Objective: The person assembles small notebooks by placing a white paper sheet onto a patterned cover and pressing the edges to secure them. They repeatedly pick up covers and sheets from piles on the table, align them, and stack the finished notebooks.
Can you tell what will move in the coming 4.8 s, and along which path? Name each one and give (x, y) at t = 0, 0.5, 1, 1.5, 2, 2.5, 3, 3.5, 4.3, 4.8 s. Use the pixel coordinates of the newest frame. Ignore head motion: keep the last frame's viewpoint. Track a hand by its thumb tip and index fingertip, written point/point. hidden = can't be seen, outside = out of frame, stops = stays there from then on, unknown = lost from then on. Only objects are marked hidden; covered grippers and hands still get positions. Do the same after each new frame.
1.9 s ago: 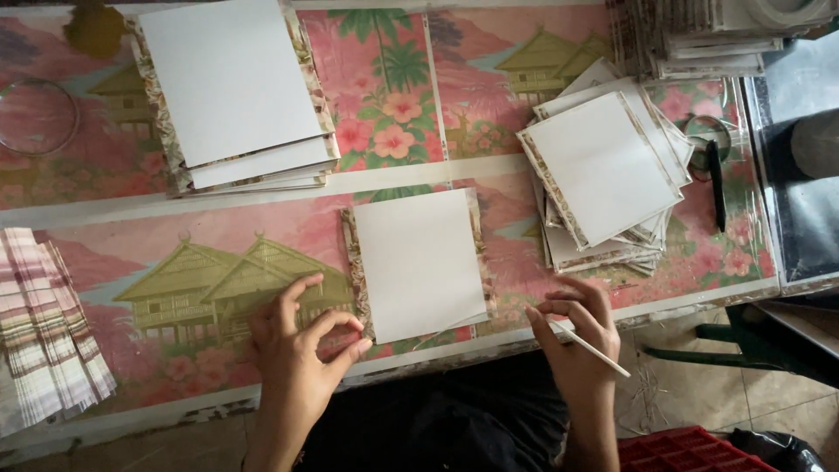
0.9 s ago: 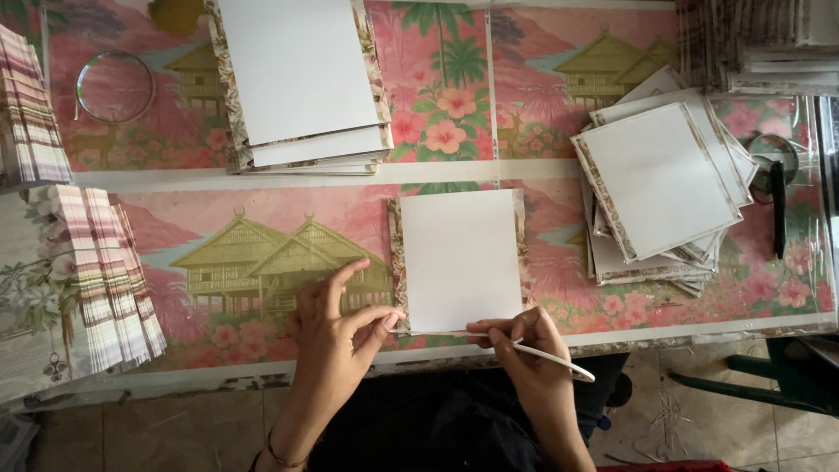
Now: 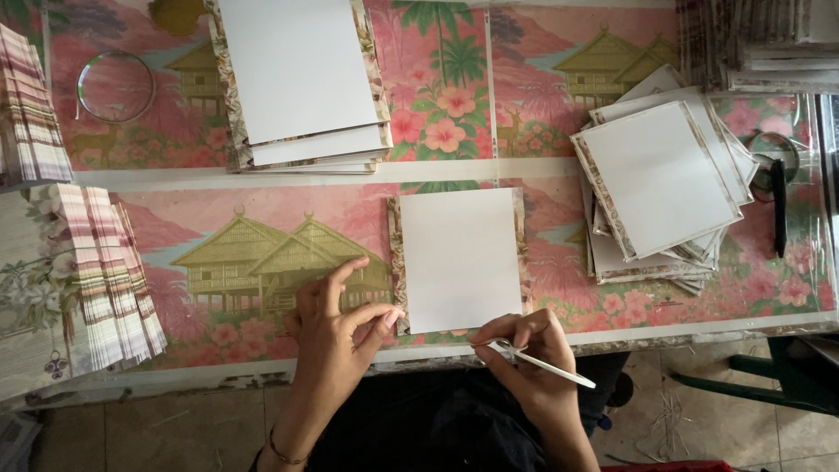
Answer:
white tape roll: (552, 367) (541, 362) (547, 362) (550, 365) (595, 360) (578, 364) (534, 387) (513, 390) (514, 366) (533, 363)
white card with floral edges: (459, 260) (459, 260) (459, 260) (459, 260) (459, 260) (458, 261) (466, 257) (478, 251) stops
left hand: (395, 319)/(399, 316) (393, 319)/(397, 317) (399, 325)/(400, 321) (403, 333)/(399, 324) (400, 332)/(398, 324) (399, 334)/(395, 325) (436, 313)/(423, 293) (433, 315)/(422, 288) (435, 335)/(427, 312) (441, 336)/(427, 327)
right hand: (480, 349)/(523, 349) (480, 339)/(514, 342) (486, 338)/(520, 340) (488, 341)/(521, 344) (531, 321)/(533, 319) (526, 317)/(530, 319) (486, 342)/(491, 339) (460, 351)/(457, 329) (461, 327)/(465, 326) (468, 331)/(469, 320)

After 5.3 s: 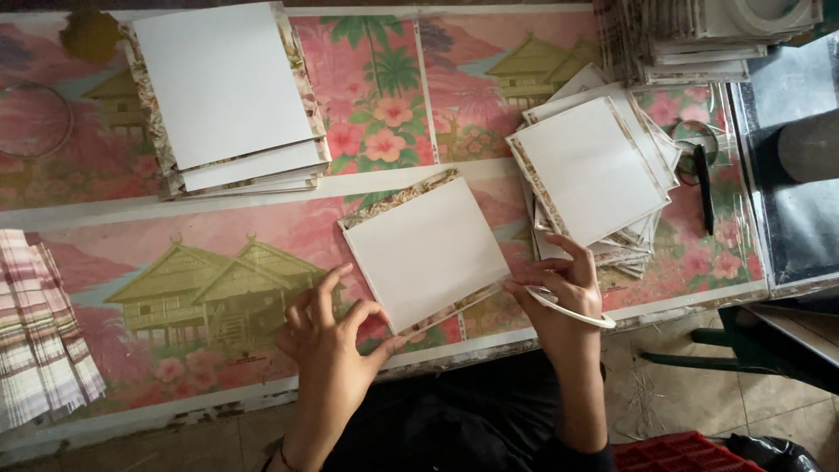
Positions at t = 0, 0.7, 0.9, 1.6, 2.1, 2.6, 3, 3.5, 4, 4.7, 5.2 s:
white tape roll: (572, 309) (472, 366) (458, 360) (488, 370) (485, 355) (583, 293) (572, 293) (484, 365) (481, 381) (489, 356) (571, 306)
left hand: (404, 343)/(382, 330) (373, 292)/(327, 252) (405, 316)/(391, 301) (405, 337)/(394, 308) (409, 341)/(397, 312) (416, 343)/(393, 319) (417, 343)/(393, 318) (345, 274)/(327, 255) (406, 328)/(397, 316) (412, 341)/(401, 318) (416, 342)/(392, 318)
right hand: (508, 282)/(516, 277) (419, 340)/(423, 337) (404, 334)/(407, 328) (432, 335)/(435, 334) (431, 330)/(433, 327) (526, 275)/(527, 267) (518, 264)/(522, 262) (436, 336)/(440, 335) (420, 358)/(418, 325) (431, 325)/(438, 323) (507, 289)/(519, 266)

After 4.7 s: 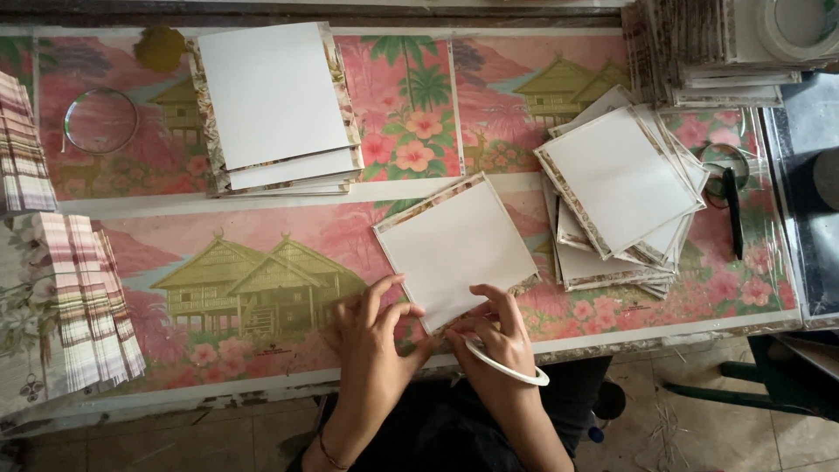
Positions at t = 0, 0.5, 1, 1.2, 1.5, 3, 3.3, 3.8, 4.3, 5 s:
white tape roll: (506, 363) (591, 319) (587, 309) (564, 333) (528, 350) (654, 375) (689, 322) (653, 361) (502, 365) (443, 356)
white card with floral edges: (456, 253) (455, 255) (456, 255) (442, 251) (423, 249) (536, 278) (623, 192) stops
white card with floral edges: (271, 96) (271, 96) (271, 96) (271, 96) (271, 96) (271, 96) (272, 101) (342, 173) (419, 259) (415, 256)
left hand: (430, 344)/(421, 321) (435, 345)/(413, 320) (436, 345)/(412, 318) (398, 332)/(376, 304) (387, 310)/(361, 269) (392, 273)/(369, 212) (325, 203)/(295, 142) (352, 245)/(360, 230) (376, 310)/(374, 302) (367, 324)/(368, 308)
right hand: (451, 329)/(457, 328) (527, 299)/(540, 277) (540, 285)/(545, 278) (516, 306)/(521, 298) (481, 316)/(488, 313) (593, 329)/(624, 319) (650, 265)/(668, 256) (610, 298)/(606, 289) (435, 332)/(436, 329) (383, 334)/(385, 332)

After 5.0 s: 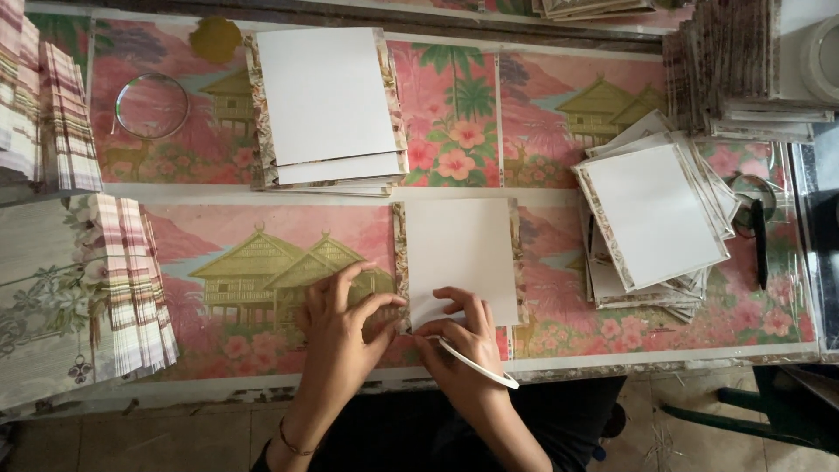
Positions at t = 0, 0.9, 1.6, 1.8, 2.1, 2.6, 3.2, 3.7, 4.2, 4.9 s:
white tape roll: (477, 363) (593, 358) (544, 382) (535, 391) (503, 398) (519, 389) (519, 368) (572, 362) (610, 348) (519, 394)
white card with floral edges: (458, 262) (460, 262) (475, 266) (486, 275) (488, 264) (488, 265) (486, 265) (483, 266) (482, 268) (506, 283)
left hand: (400, 326)/(403, 310) (403, 332)/(398, 311) (410, 300)/(398, 274) (458, 334)/(445, 305) (446, 322)/(437, 305) (437, 340)/(437, 306) (437, 350)/(435, 308) (439, 342)/(432, 309) (437, 345)/(431, 308) (457, 328)/(440, 293)
right hand: (418, 337)/(420, 335) (535, 322)/(542, 322) (497, 354)/(501, 352) (487, 360)/(492, 361) (441, 373)/(450, 334) (469, 346)/(467, 338) (465, 334)/(472, 340) (510, 332)/(516, 325) (559, 310)/(565, 312) (469, 370)/(476, 369)

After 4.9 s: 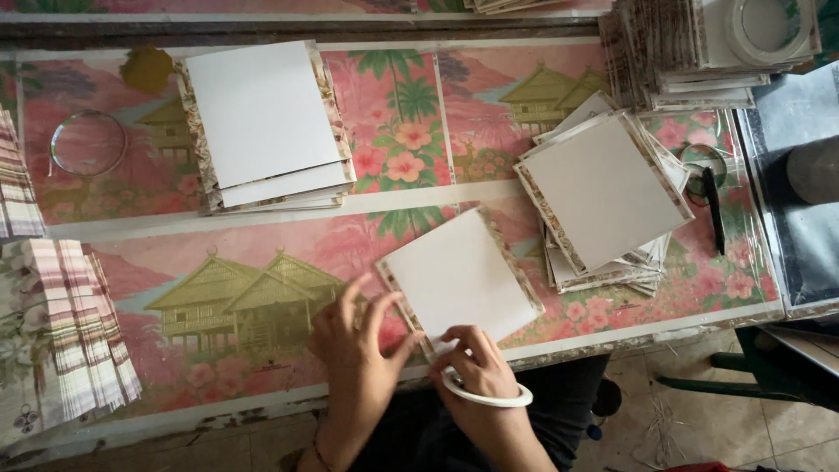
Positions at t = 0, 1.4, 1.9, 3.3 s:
white tape roll: (486, 388) (499, 389) (605, 348) (468, 391)
white card with floral edges: (460, 281) (462, 283) (458, 283) (438, 277)
left hand: (420, 331)/(398, 298) (430, 368)/(418, 325) (428, 373)/(414, 326) (415, 351)/(393, 315)
right hand: (436, 370)/(442, 369) (443, 364)/(446, 360) (541, 318)/(548, 319) (420, 362)/(424, 366)

